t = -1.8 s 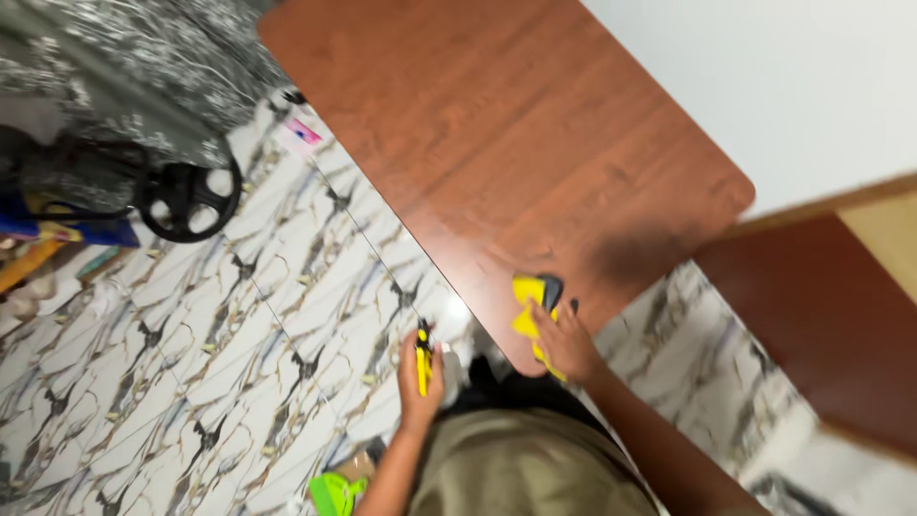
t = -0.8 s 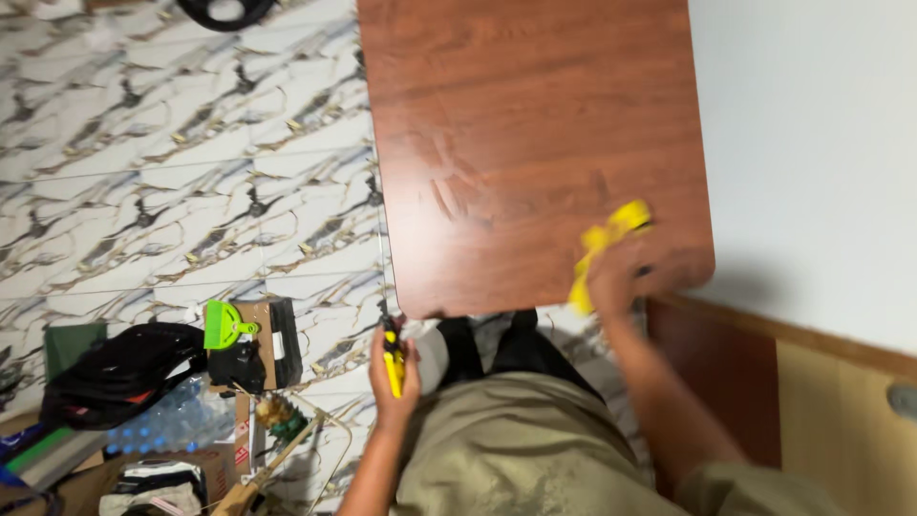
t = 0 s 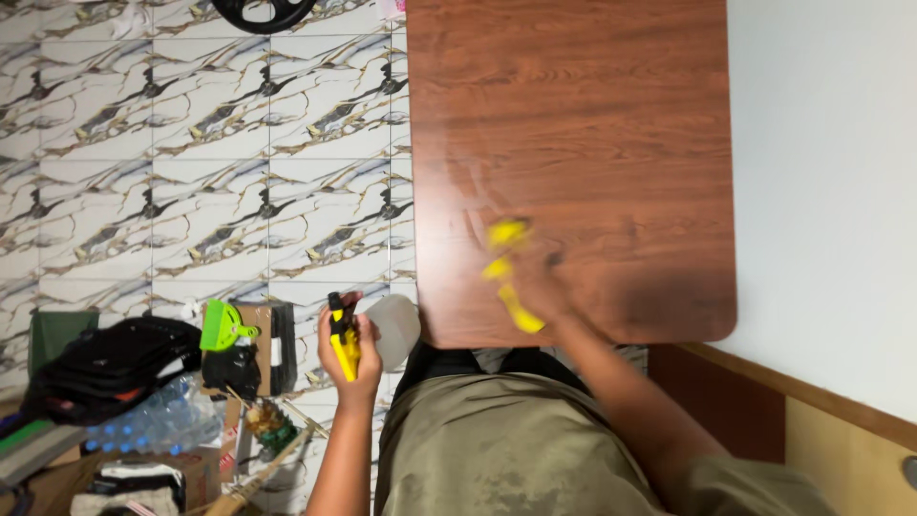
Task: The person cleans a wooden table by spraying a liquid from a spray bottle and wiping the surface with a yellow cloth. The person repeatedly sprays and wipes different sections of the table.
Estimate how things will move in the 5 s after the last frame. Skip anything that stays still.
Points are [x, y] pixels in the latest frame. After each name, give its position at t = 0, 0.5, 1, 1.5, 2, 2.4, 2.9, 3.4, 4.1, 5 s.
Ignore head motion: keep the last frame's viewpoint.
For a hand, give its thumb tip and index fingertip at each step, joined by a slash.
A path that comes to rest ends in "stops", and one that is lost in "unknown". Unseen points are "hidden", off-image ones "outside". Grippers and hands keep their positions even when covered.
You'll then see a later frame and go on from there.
white spray bottle with yellow and black trigger: [371, 333] [361, 210] [369, 198] [346, 165] [321, 89] [346, 23] outside outside outside outside
yellow cloth with dark trim: [512, 271] [538, 230] [477, 226] [467, 191] [515, 171] [522, 132] [496, 111] [468, 52] [473, 8] outside
left hand: [364, 316]/[352, 299] [370, 199]/[361, 181] [377, 187]/[371, 165] [361, 157]/[361, 137] [338, 86]/[343, 60] [362, 25]/outside outside outside outside outside
right hand: [514, 281]/[518, 252] [514, 226]/[532, 203] [490, 210]/[501, 185] [469, 195]/[481, 172] [495, 161]/[516, 148] [492, 131]/[511, 120] [501, 100]/[521, 94] [469, 63]/[490, 55] outside outside

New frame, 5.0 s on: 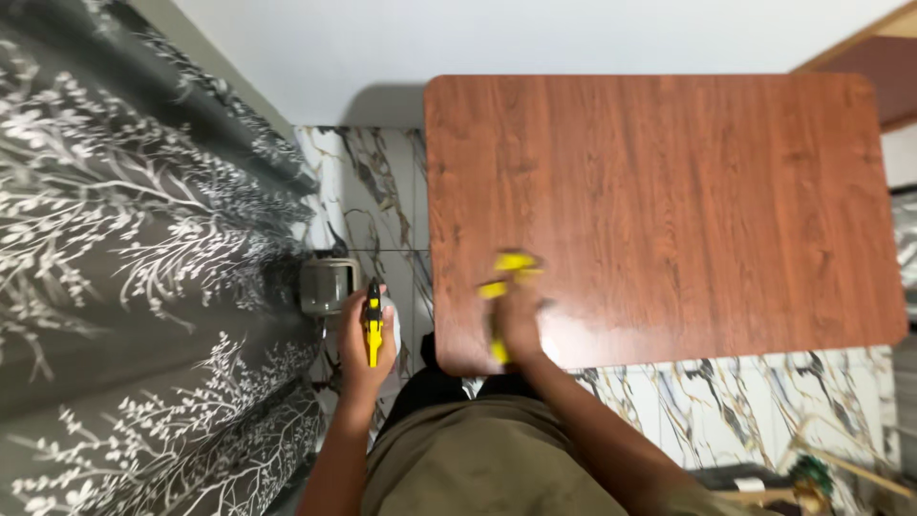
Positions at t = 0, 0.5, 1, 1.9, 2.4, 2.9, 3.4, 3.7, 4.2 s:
white spray bottle with yellow and black trigger: [380, 325] [384, 301] [400, 273] [385, 293] [468, 364] [629, 439] [541, 463] [500, 445] [533, 437]
yellow cloth with dark trim: [507, 294] [468, 291] [477, 256] [586, 299] [707, 348] [760, 371] [596, 325] [563, 341] [544, 349]
left hand: [389, 309]/[375, 292] [387, 282]/[373, 262] [403, 261]/[390, 242] [371, 278]/[360, 260] [463, 351]/[446, 328] [629, 427]/[618, 403] [541, 449]/[532, 427] [505, 434]/[499, 413] [543, 431]/[542, 408]
right hand: [504, 303]/[508, 279] [475, 305]/[471, 276] [482, 270]/[476, 246] [577, 304]/[578, 286] [722, 346]/[732, 339] [786, 367]/[771, 358] [592, 329]/[589, 324] [563, 348]/[562, 341] [535, 355]/[536, 343]

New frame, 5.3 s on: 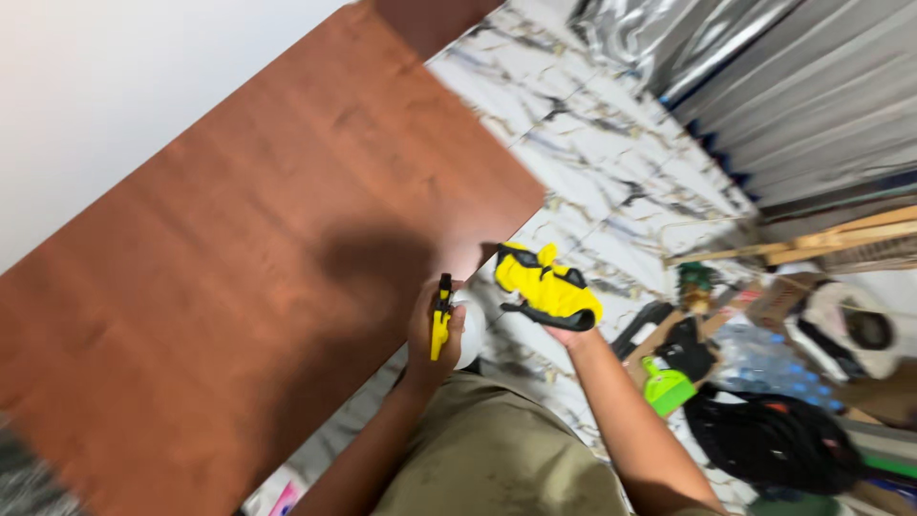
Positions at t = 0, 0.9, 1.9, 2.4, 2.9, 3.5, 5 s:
white spray bottle with yellow and black trigger: [454, 324] [634, 107] [521, 5] outside [408, 16] [358, 52] [389, 85]
yellow cloth with dark trim: [546, 287] [659, 135] outside [350, 31] [343, 75] [281, 105] [355, 180]
left hand: [462, 308]/[457, 287] [636, 93]/[622, 70] outside/[481, 2] outside [398, 19]/[383, 28] [356, 56]/[338, 68] [385, 88]/[375, 106]
right hand: [559, 267]/[542, 263] [666, 115]/[654, 114] outside [351, 28]/[334, 30] [357, 72]/[326, 80] [307, 101]/[286, 114] [359, 168]/[337, 187]

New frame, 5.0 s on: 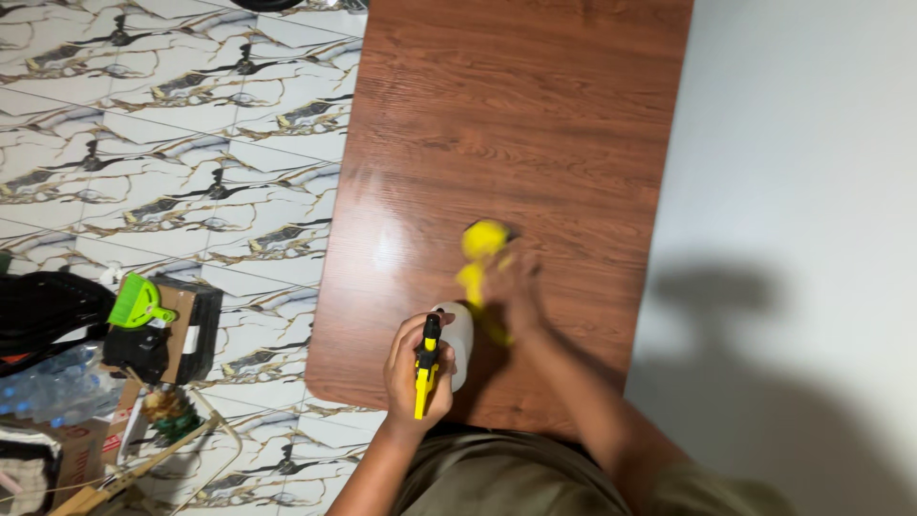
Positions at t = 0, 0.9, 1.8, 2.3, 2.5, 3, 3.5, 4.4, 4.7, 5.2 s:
white spray bottle with yellow and black trigger: [441, 353] [351, 371] [201, 226] [220, 87] [228, 7] outside outside outside outside outside
yellow cloth with dark trim: [486, 271] [517, 244] [449, 268] [470, 229] [441, 210] [471, 158] [490, 155] [530, 160] [544, 151] [589, 203]
left hand: [447, 348]/[437, 322] [357, 361]/[345, 339] [214, 219]/[216, 194] [229, 81]/[250, 64] [247, 11]/outside outside outside outside outside outside
right hand: [490, 284]/[496, 254] [507, 254]/[527, 223] [411, 264]/[436, 250] [451, 225]/[477, 223] [430, 207]/[460, 213] [454, 153]/[483, 154] [471, 152]/[499, 163] [517, 155]/[541, 174] [532, 151]/[558, 174] [582, 201]/[607, 224]

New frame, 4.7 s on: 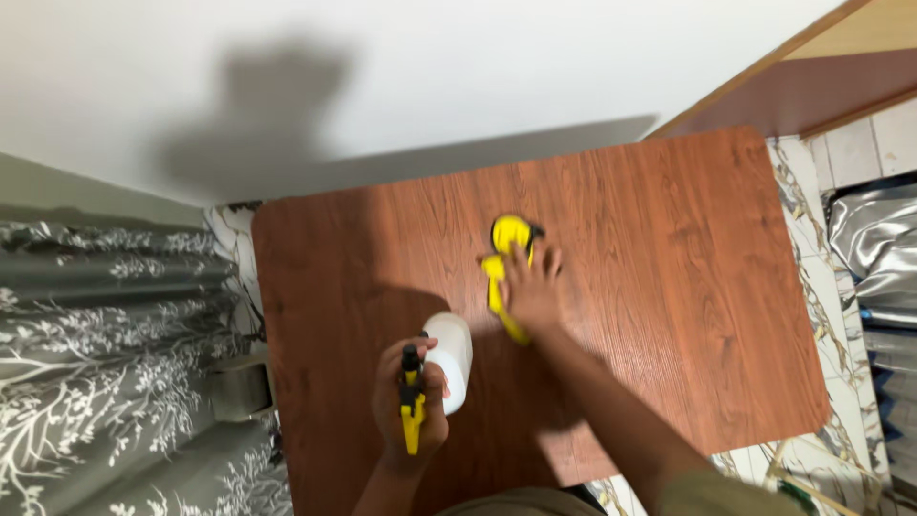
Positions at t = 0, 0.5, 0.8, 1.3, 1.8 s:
white spray bottle with yellow and black trigger: [434, 374] [429, 356] [425, 352] [377, 364] [312, 391]
yellow cloth with dark trim: [509, 267] [544, 207] [508, 204] [532, 196] [508, 238]
left hand: [435, 374]/[422, 352] [431, 362]/[414, 339] [431, 355]/[413, 332] [375, 352]/[365, 328] [305, 386]/[287, 368]
right hand: [513, 278]/[527, 246] [544, 214]/[561, 184] [515, 211]/[527, 175] [520, 203]/[535, 180] [501, 246]/[520, 214]

